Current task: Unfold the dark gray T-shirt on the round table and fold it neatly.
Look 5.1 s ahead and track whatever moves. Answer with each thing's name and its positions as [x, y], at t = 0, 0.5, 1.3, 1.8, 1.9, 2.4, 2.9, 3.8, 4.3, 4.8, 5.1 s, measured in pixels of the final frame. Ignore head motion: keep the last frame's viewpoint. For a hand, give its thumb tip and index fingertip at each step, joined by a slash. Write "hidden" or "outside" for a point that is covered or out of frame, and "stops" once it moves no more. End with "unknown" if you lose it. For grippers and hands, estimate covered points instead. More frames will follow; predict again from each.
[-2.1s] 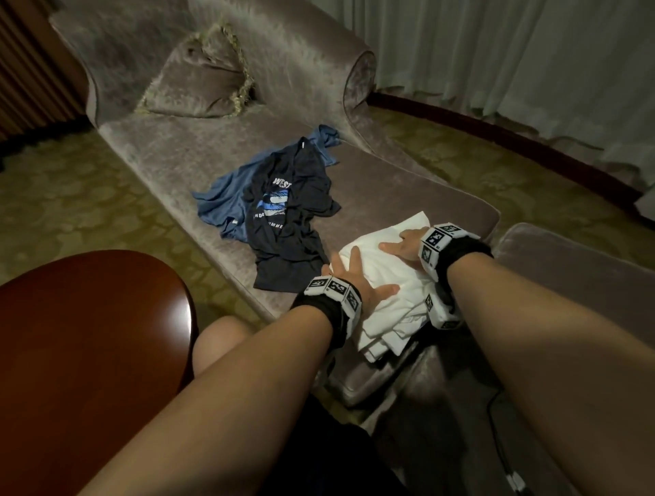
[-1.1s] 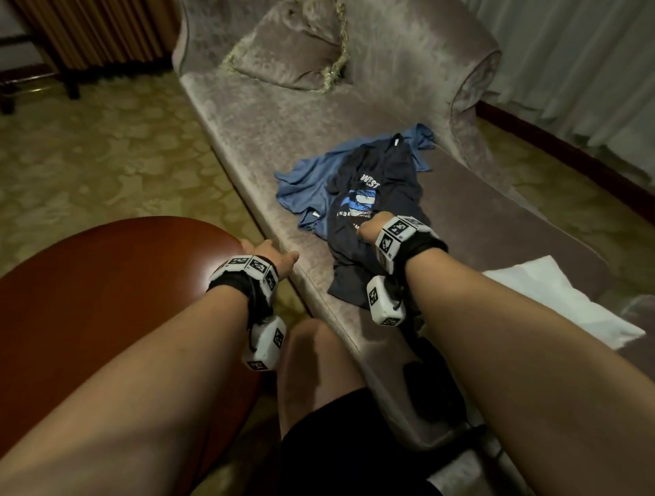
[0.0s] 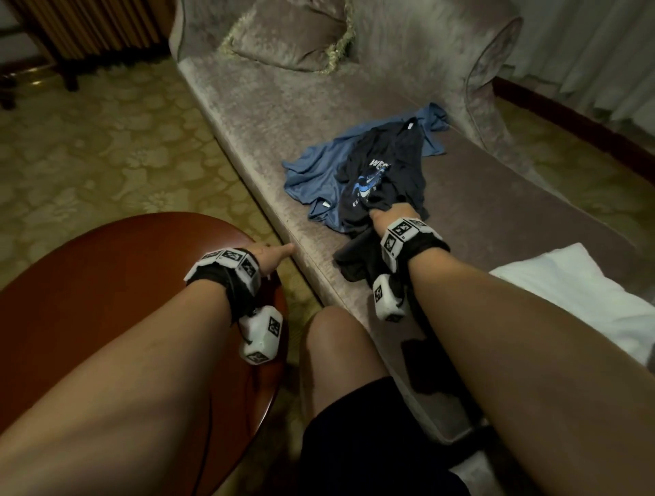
dark gray printed T-shirt: [381, 189] [329, 172] outside outside outside outside outside outside [19, 307] outside outside
left hand: [297, 241]/[269, 249] [290, 149]/[229, 125] unknown
right hand: [376, 210]/[388, 216] [310, 29]/[327, 62] outside outside outside outside outside unknown

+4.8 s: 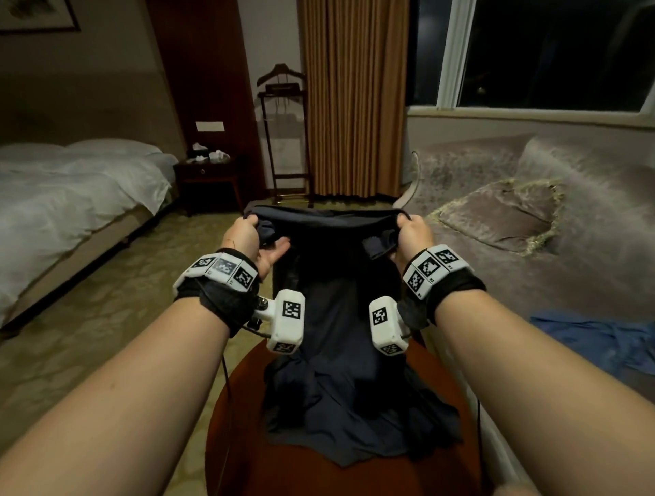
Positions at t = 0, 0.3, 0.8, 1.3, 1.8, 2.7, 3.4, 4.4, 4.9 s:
dark gray printed T-shirt: [338, 337] [333, 326] [319, 179] outside [358, 478] [346, 461] [353, 459] [340, 461] [329, 472]
left hand: [259, 217]/[263, 220] [259, 201]/[262, 193] [180, 50]/[192, 41] [246, 448]/[220, 474] [291, 400]/[277, 373] [280, 373]/[248, 360] [326, 378]/[313, 346] [238, 392]/[231, 374] [208, 389]/[212, 379]
right hand: [395, 217]/[387, 220] [382, 201]/[376, 200] [433, 68]/[424, 73] [449, 398]/[479, 435] [394, 382]/[399, 372] [373, 353]/[378, 335] [378, 357]/[376, 336] [278, 382]/[286, 363] [269, 385]/[275, 371]

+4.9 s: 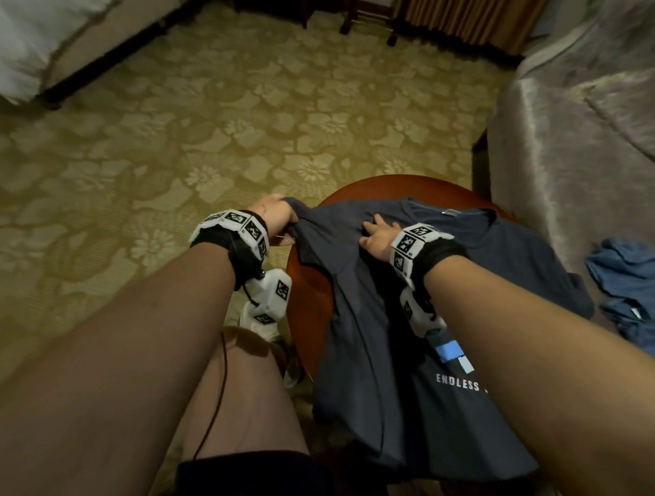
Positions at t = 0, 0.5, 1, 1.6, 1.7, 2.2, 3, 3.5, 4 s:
dark gray printed T-shirt: [414, 343] [415, 343] [417, 341] [416, 334] [414, 335] [418, 333] [412, 327] stops
left hand: [291, 221]/[297, 212] [303, 240]/[290, 237] [318, 241]/[285, 209] [304, 244]/[293, 227] [299, 253]/[293, 236] [324, 223]/[285, 212] [323, 223]/[294, 210] [317, 225]/[309, 212] [306, 216]/[285, 216]
right hand: [360, 237]/[363, 225] [368, 239]/[365, 235] [363, 238]/[364, 226] [350, 221]/[348, 203] [347, 230]/[347, 208] [365, 228]/[363, 209] [344, 267]/[356, 215] stops

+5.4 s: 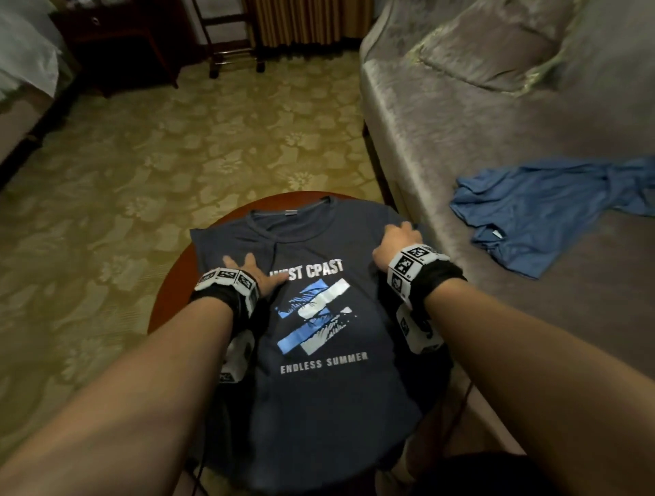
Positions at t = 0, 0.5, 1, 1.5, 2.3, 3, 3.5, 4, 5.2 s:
dark gray printed T-shirt: [315, 332] [330, 331] [323, 327] [325, 330] [326, 333] [332, 338] [336, 336] [335, 336] [315, 331]
left hand: [289, 273]/[247, 256] [378, 296]/[347, 239] [364, 300]/[335, 238] [367, 290]/[335, 239] [335, 250]/[319, 237] [340, 194]/[341, 208] [336, 192]/[315, 203] [363, 247]/[334, 224] [332, 254]/[281, 231]
right hand: [379, 248]/[390, 235] [421, 241]/[432, 246] [431, 229]/[439, 230] [424, 205]/[422, 195] [364, 245]/[372, 248] [366, 252]/[375, 256] [401, 238]/[411, 235] [428, 239]/[425, 245] [442, 218]/[442, 217]

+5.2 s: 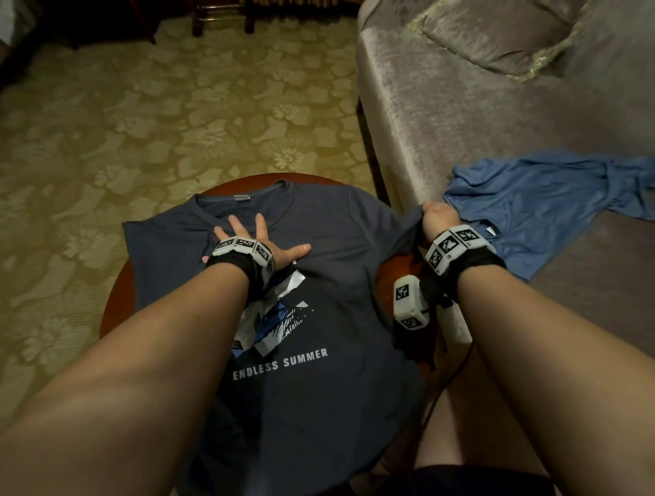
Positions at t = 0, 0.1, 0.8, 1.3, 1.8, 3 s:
dark gray printed T-shirt: [292, 327] [293, 327] [290, 326] [290, 327] [292, 326] [278, 330]
left hand: [314, 246]/[260, 216] [315, 245]/[260, 217] [315, 245]/[260, 216] [314, 246]/[260, 216] [302, 228]/[256, 210] [252, 284]/[211, 254]
right hand: [435, 212]/[435, 211] [408, 212]/[416, 215] [393, 218]/[411, 230] [410, 214]/[397, 203] [378, 212]/[362, 202] [347, 270]/[352, 269]

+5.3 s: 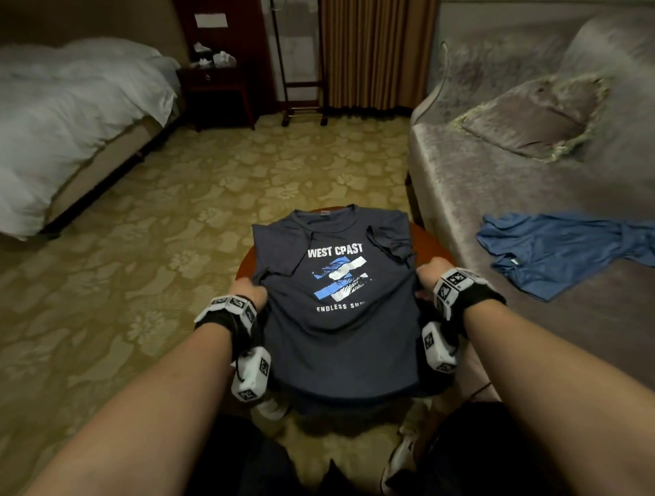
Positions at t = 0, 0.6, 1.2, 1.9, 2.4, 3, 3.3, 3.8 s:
dark gray printed T-shirt: [338, 302] [333, 274] [335, 270] [344, 273] [337, 248] [340, 241] [345, 239] [344, 296]
left hand: [260, 290]/[257, 297] [279, 313]/[253, 304] [263, 289]/[247, 294] [253, 284]/[252, 284] [251, 266]/[254, 252] [228, 221]/[230, 222] [215, 221]/[226, 224] [222, 256]/[223, 259]
right hand: [415, 269]/[413, 275] [412, 283]/[429, 279] [429, 278]/[430, 281] [449, 266]/[451, 270] [463, 229]/[457, 224] [472, 202]/[464, 199] [476, 200]/[465, 198] [479, 207]/[464, 200]

